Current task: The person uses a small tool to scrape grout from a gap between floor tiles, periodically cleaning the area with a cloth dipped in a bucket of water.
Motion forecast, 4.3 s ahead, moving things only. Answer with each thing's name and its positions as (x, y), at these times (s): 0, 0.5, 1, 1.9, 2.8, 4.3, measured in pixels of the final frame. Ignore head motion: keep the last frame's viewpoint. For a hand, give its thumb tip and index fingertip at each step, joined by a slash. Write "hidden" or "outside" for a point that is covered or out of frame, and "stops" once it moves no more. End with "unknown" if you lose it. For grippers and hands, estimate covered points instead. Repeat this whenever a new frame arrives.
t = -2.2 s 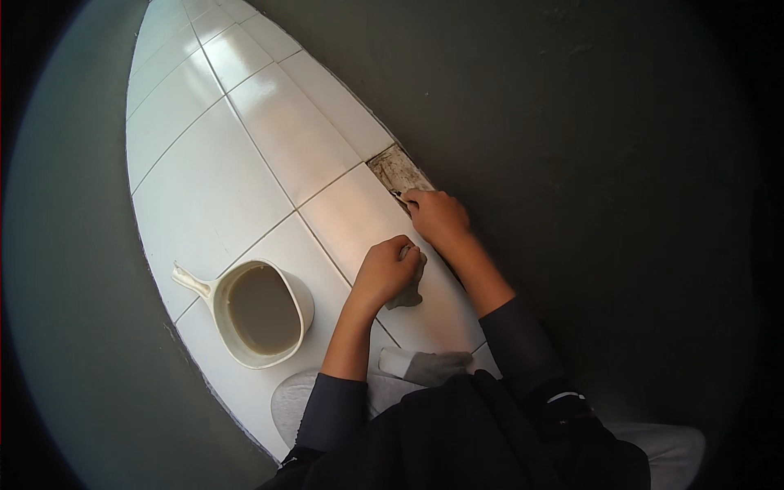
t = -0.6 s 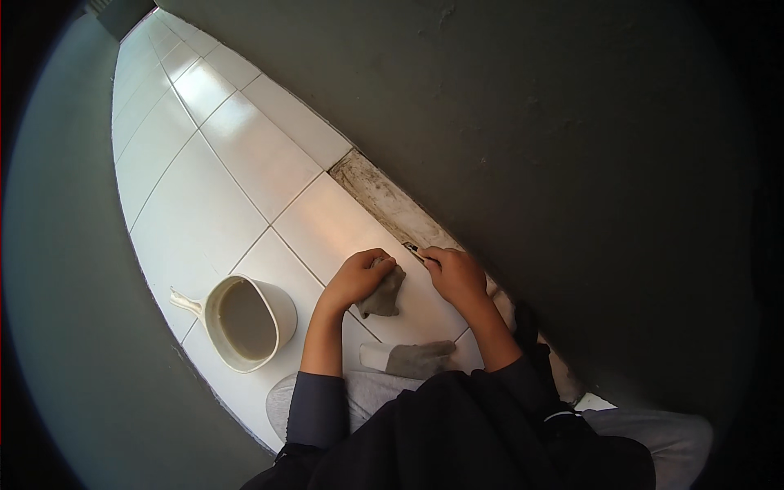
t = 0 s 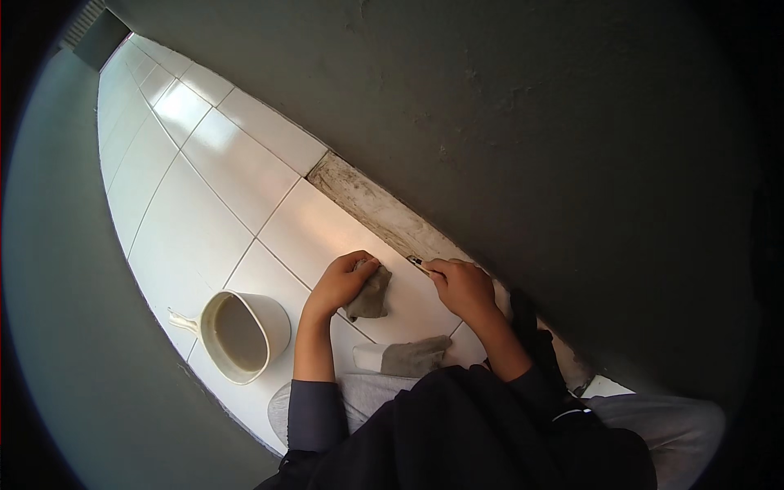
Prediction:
yellow utility knife: (425, 268) (386, 234) (346, 199) (395, 219) (374, 198) (354, 186)
right hand: (432, 273)/(426, 266) (398, 239)/(387, 234) (356, 205)/(351, 202) (399, 223)/(395, 213) (374, 199)/(371, 191) (359, 189)/(357, 182)

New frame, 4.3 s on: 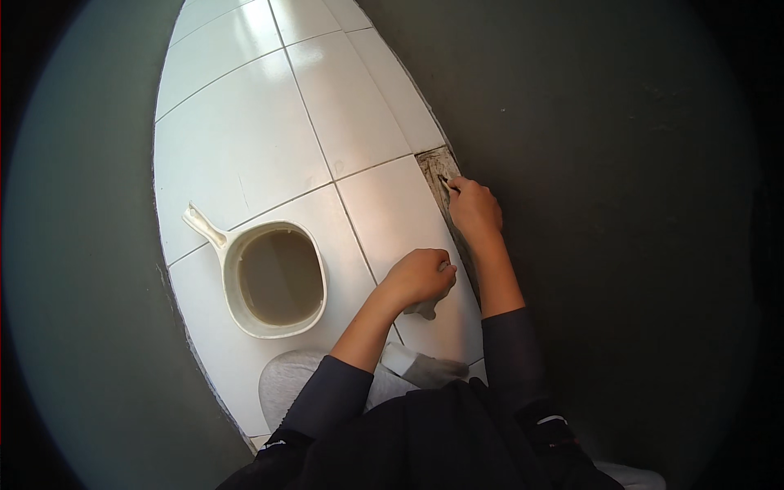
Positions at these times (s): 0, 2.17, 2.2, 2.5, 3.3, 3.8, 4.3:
yellow utility knife: (450, 186) (493, 250) (491, 247) (472, 214) (449, 178) (449, 170) (449, 167)
right hand: (455, 192)/(452, 184) (506, 266)/(490, 238) (505, 264)/(489, 237) (475, 218)/(473, 206) (459, 186)/(457, 188) (462, 180)/(459, 181) (458, 175)/(454, 175)

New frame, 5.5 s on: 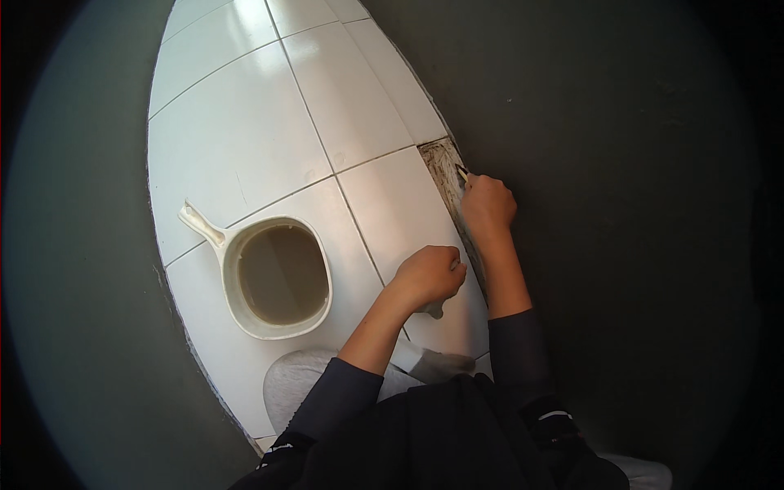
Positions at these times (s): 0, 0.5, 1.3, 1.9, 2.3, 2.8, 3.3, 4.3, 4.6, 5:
yellow utility knife: (466, 178) (469, 178) (472, 187) (482, 203) (485, 231) (474, 211) (468, 208) (465, 202) (462, 192) (465, 171)
right hand: (476, 193)/(473, 195) (476, 185)/(476, 190) (479, 195)/(480, 200) (488, 209)/(488, 216) (492, 240)/(489, 244) (481, 219)/(479, 228) (476, 213)/(474, 220) (471, 201)/(473, 214) (468, 193)/(470, 205) (472, 179)/(473, 191)

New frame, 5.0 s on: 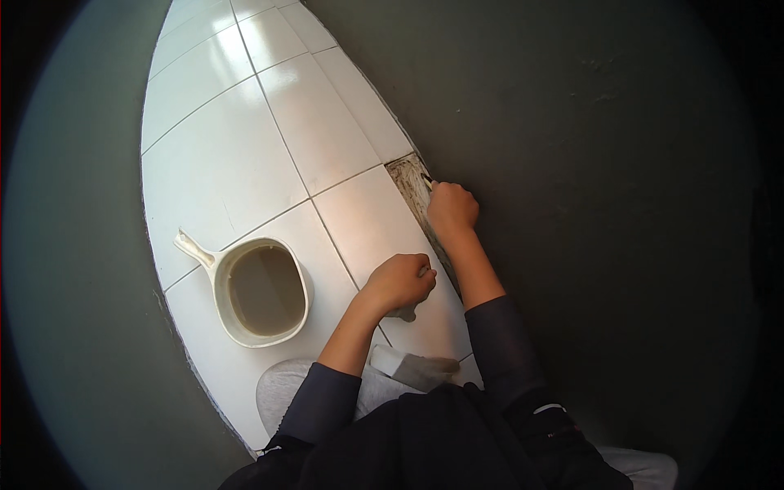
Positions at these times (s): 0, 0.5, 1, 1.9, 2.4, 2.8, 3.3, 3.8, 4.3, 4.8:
yellow utility knife: (430, 184) (433, 189) (427, 178) (469, 305) (470, 286) (468, 261) (467, 276) (467, 299) (475, 320) (475, 321)
gray cloth: (404, 311) (405, 309) (402, 308) (395, 307) (409, 318) (413, 324) (408, 320) (410, 320) (411, 321) (428, 324)
right hand: (436, 190)/(440, 202) (441, 195)/(446, 206) (433, 190)/(434, 183) (472, 309)/(469, 299) (474, 290)/(473, 294) (473, 270)/(471, 273) (471, 289)/(469, 280) (474, 310)/(470, 298) (482, 334)/(478, 320) (483, 336)/(480, 321)

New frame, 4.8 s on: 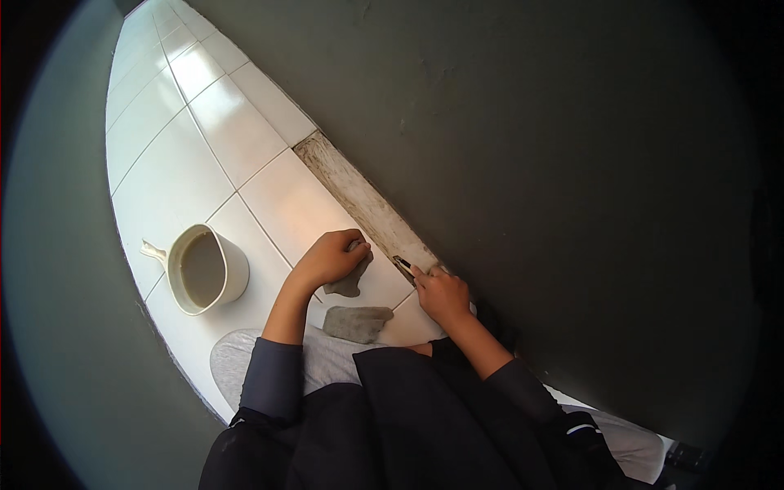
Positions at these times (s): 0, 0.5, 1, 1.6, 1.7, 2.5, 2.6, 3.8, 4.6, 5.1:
yellow utility knife: (410, 271) (410, 276) (411, 278) (416, 286) (406, 273) (414, 286) (407, 275) (421, 288) (424, 278) (428, 290)
gray cloth: (350, 277) (365, 310) (365, 313) (368, 311) (371, 311) (366, 312) (370, 312) (366, 317) (372, 321) (372, 321)
left hand: (367, 247)/(360, 249) (367, 270)/(363, 272) (372, 271)/(366, 273) (376, 268)/(369, 272) (379, 266)/(373, 269) (373, 268)/(367, 270) (376, 270)/(371, 272) (372, 268)/(365, 273) (387, 274)/(380, 277) (386, 275)/(379, 278)
right hand: (422, 284)/(416, 269) (423, 290)/(414, 274) (423, 290)/(413, 273) (426, 299)/(416, 283) (418, 288)/(410, 273) (424, 300)/(416, 283) (420, 292)/(412, 274) (430, 302)/(421, 283) (435, 293)/(428, 277) (436, 302)/(430, 288)

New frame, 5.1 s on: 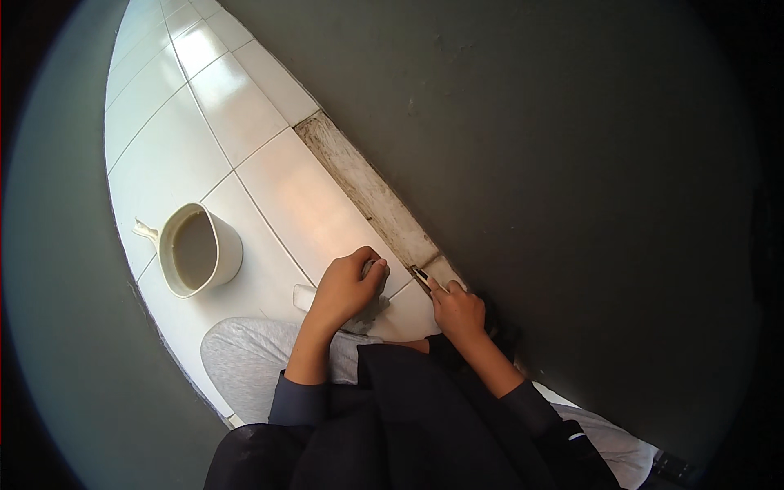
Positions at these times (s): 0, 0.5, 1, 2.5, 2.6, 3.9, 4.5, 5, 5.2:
yellow utility knife: (429, 281) (432, 287) (432, 285) (423, 270) (419, 266) (421, 267) (416, 271) (426, 262) (437, 269)
right hand: (437, 293)/(431, 278) (441, 298)/(435, 284) (438, 298)/(430, 284) (431, 286)/(423, 271) (429, 280)/(421, 265) (429, 281)/(423, 264) (426, 285)/(422, 272) (437, 274)/(431, 261) (446, 281)/(441, 266)

